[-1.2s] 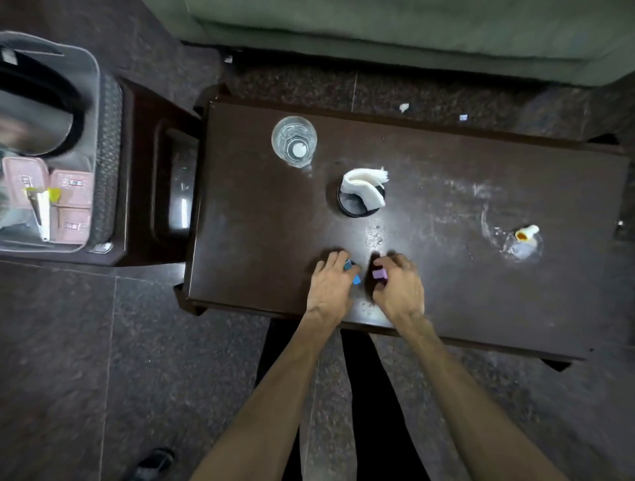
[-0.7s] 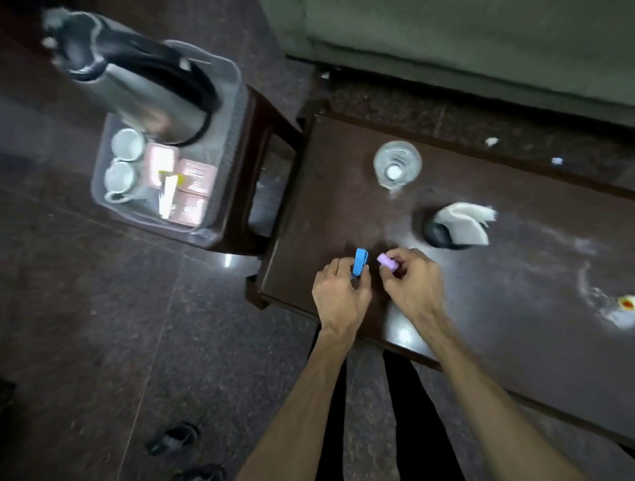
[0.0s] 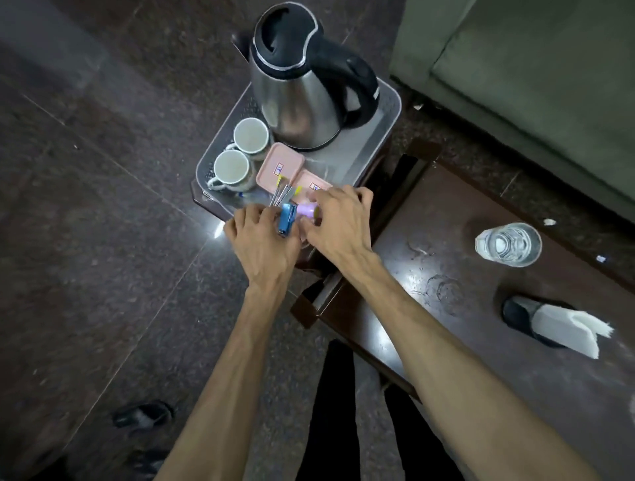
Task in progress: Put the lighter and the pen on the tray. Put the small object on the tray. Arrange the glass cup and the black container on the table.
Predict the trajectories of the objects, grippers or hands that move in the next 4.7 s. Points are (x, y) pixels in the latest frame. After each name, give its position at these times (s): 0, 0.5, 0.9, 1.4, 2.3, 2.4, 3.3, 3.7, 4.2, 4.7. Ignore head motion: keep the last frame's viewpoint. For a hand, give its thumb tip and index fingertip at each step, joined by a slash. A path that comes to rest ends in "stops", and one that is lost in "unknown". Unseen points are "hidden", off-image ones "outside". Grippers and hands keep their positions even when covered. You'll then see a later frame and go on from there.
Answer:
short purple pen: (307, 209) (298, 221) stops
small white and yellow object: outside outside outside outside outside outside (301, 204) stops
left hand: (297, 222)/(279, 216) (296, 238)/(283, 225) (414, 307)/(418, 302) (569, 408)/(566, 406) (608, 394)/(614, 388) (594, 370)/(600, 367) (283, 217)/(278, 202) (307, 215)/(308, 201) (514, 284)/(512, 239) (527, 270)/(515, 223)
right hand: (306, 217)/(310, 200) (332, 233)/(326, 226) (443, 308)/(441, 299) (620, 424)/(623, 417) outside outside (316, 212)/(304, 199) (363, 224)/(354, 215) (513, 333)/(523, 346) (525, 321)/(576, 319)

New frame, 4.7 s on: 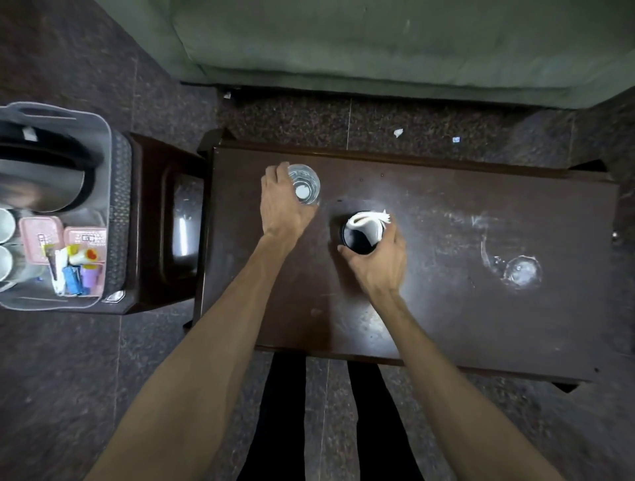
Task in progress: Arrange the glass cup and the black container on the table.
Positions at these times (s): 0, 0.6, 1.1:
clear glass cup: (303, 185) (312, 241) (312, 242)
left hand: (319, 202)/(286, 168) (322, 260)/(298, 230) (326, 261)/(298, 226)
right hand: (338, 246)/(382, 219) (344, 256)/(381, 232) (337, 261)/(389, 229)

